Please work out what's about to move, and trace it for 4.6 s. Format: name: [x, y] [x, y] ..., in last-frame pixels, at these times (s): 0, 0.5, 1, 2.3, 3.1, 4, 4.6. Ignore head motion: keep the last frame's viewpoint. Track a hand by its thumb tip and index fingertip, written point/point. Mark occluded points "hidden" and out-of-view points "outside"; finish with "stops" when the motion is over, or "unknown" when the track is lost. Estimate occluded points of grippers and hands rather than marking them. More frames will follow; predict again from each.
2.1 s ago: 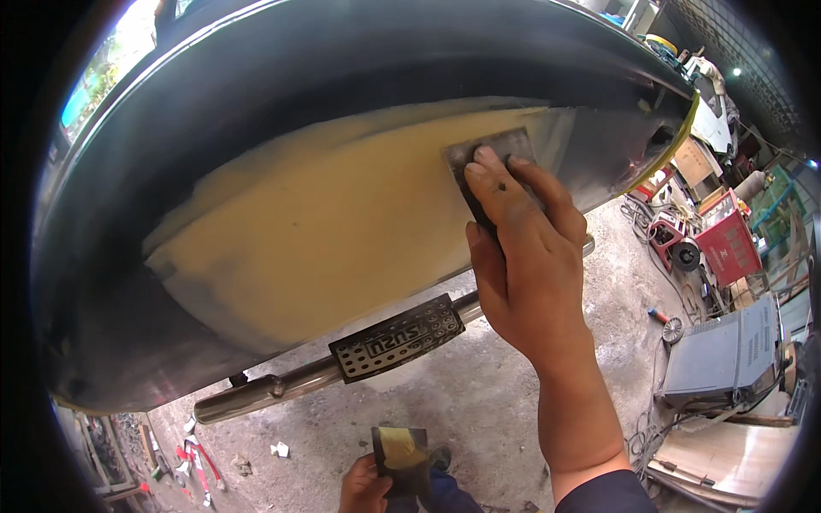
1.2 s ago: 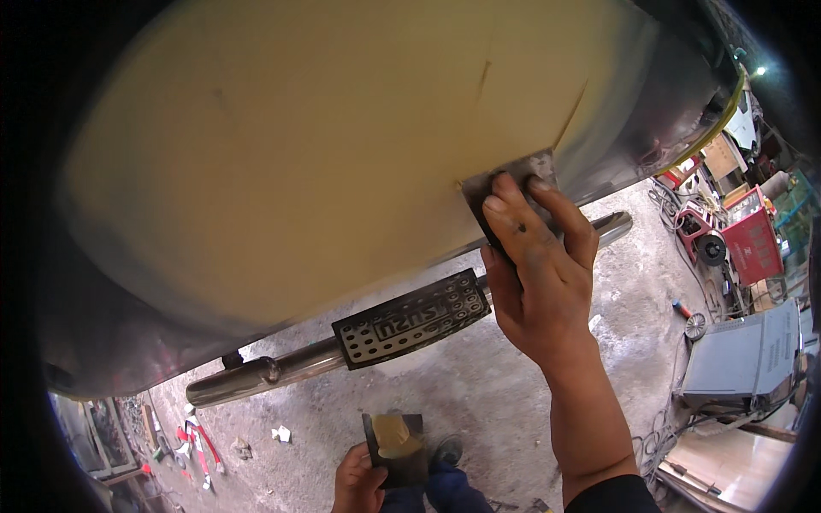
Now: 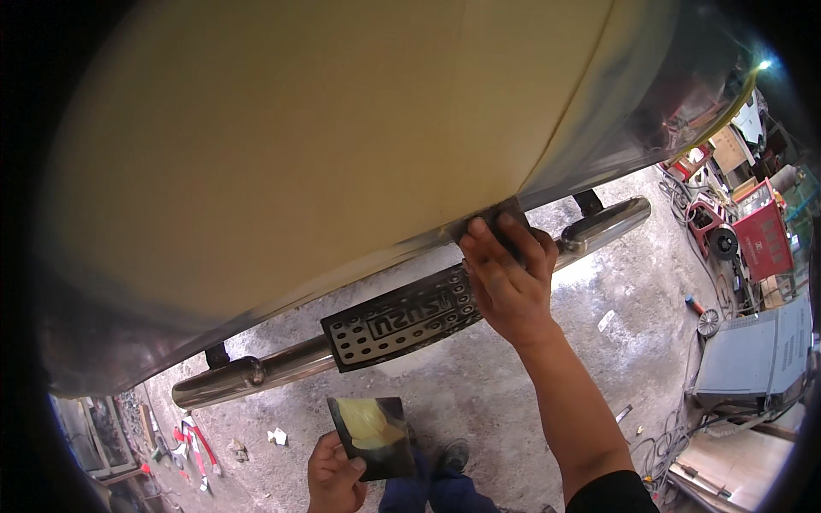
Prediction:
dark metal putty spreader: [493, 236] [458, 442] [670, 22] [485, 216] [431, 468] [389, 350] outside
metal plate with yellow filler: [372, 437] [377, 393] [345, 448] [353, 430] [344, 412] [286, 420] [453, 494]
left hand: [357, 463]/[344, 424] [372, 442]/[352, 381] [329, 490]/[302, 419] [339, 460]/[326, 415] [337, 451]/[314, 393] [281, 464]/[253, 395] outside/[402, 448]
right hand: [474, 257]/[467, 241] [462, 493]/[450, 464] [654, 103]/outside [464, 249]/[455, 222] [446, 487]/[428, 441] [370, 388]/[395, 316] outside/[601, 431]

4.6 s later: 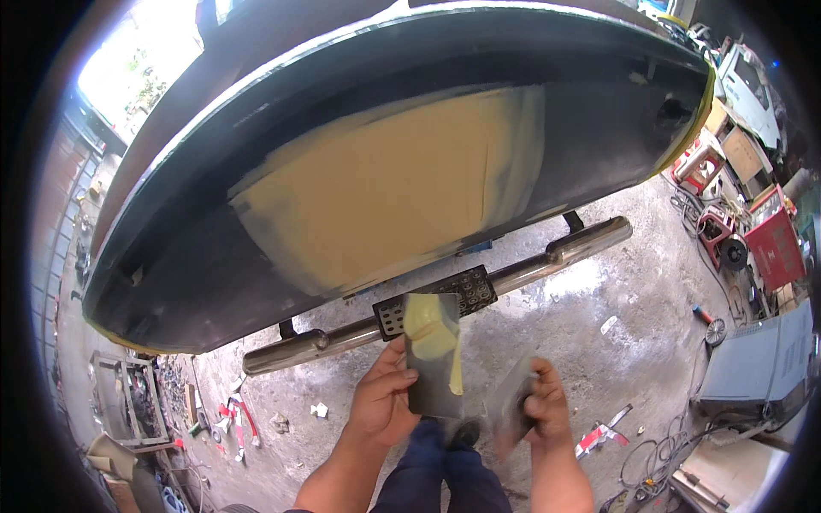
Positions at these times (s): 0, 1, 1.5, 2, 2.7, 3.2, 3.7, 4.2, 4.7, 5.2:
dark metal putty spreader: [511, 407] [526, 439] [513, 407] [516, 322] [538, 146] [521, 130] [512, 146] [506, 183] [500, 217] [498, 236]
metal plate with yellow filler: [434, 354] [523, 390] [443, 395] [448, 328] [428, 356] [431, 364] [433, 372] [427, 376] [420, 377] [411, 375]
left hand: [410, 378]/[415, 331] [457, 427]/[486, 393] [406, 401]/[431, 352] [420, 362]/[427, 303] [408, 372]/[409, 342] [411, 379]/[415, 350] [410, 384]/[410, 357] [407, 387]/[407, 364] [404, 388]/[402, 367] [397, 387]/[393, 366]
right hand: [524, 409]/[523, 355] [545, 408]/[583, 316] [543, 434]/[519, 416] [513, 376]/[509, 344] [534, 187]/[524, 138] [511, 172]/[500, 126] [506, 187]/[492, 143] [499, 217]/[487, 184] [490, 239]/[483, 219] [487, 252]/[479, 238]

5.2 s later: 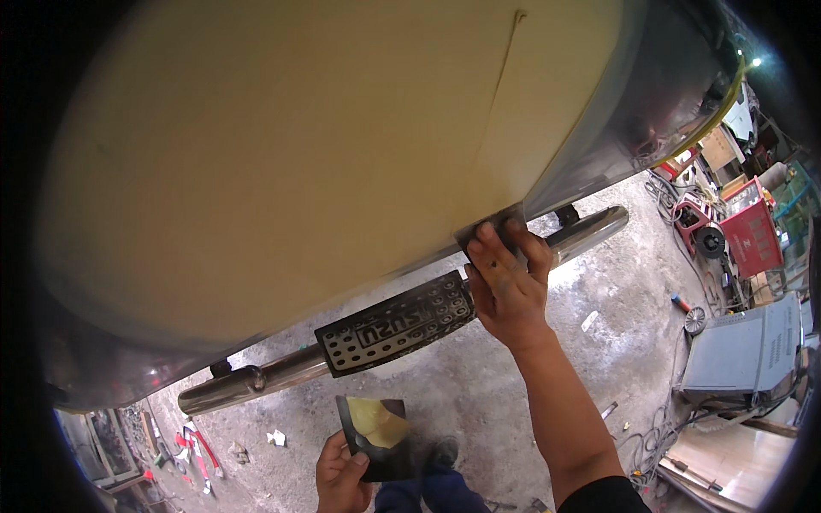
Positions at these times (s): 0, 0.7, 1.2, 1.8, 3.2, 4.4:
dark metal putty spreader: [495, 241] [495, 275] [504, 352] [615, 14] [483, 244] [669, 181]
metal plate with yellow filler: [376, 437] [370, 431] [351, 432] [349, 445] [354, 428] [344, 453]
left hand: [360, 457]/[350, 426] [354, 451]/[343, 414] [341, 465]/[315, 407] [333, 470]/[314, 427] [340, 447]/[330, 416] [327, 488]/[297, 425]
right hand: [475, 264]/[467, 246] [476, 307]/[474, 287] [495, 402]/[489, 360] [607, 106]/outside [460, 265]/[454, 256] [646, 237]/[680, 149]

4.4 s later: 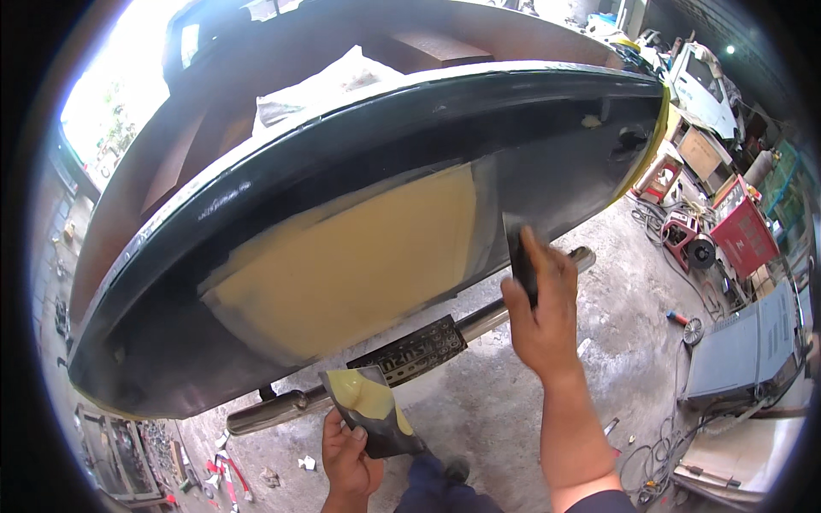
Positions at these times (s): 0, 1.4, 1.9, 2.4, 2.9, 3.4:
dark metal putty spreader: [520, 256] [455, 351] [507, 192] [496, 188] [491, 216] [486, 248]
metal plate with yellow filler: [371, 412] [376, 324] [373, 382] [383, 393] [388, 398] [392, 404]
left hand: [360, 431]/[345, 398] [368, 373]/[336, 332] [365, 416]/[341, 377] [373, 418]/[354, 386] [378, 419]/[362, 391] [383, 423]/[368, 401]
right hand: [508, 287]/[525, 238] [468, 393]/[446, 372] [508, 236]/[493, 191] [493, 233]/[479, 192] [493, 255]/[475, 222] [483, 277]/[468, 255]

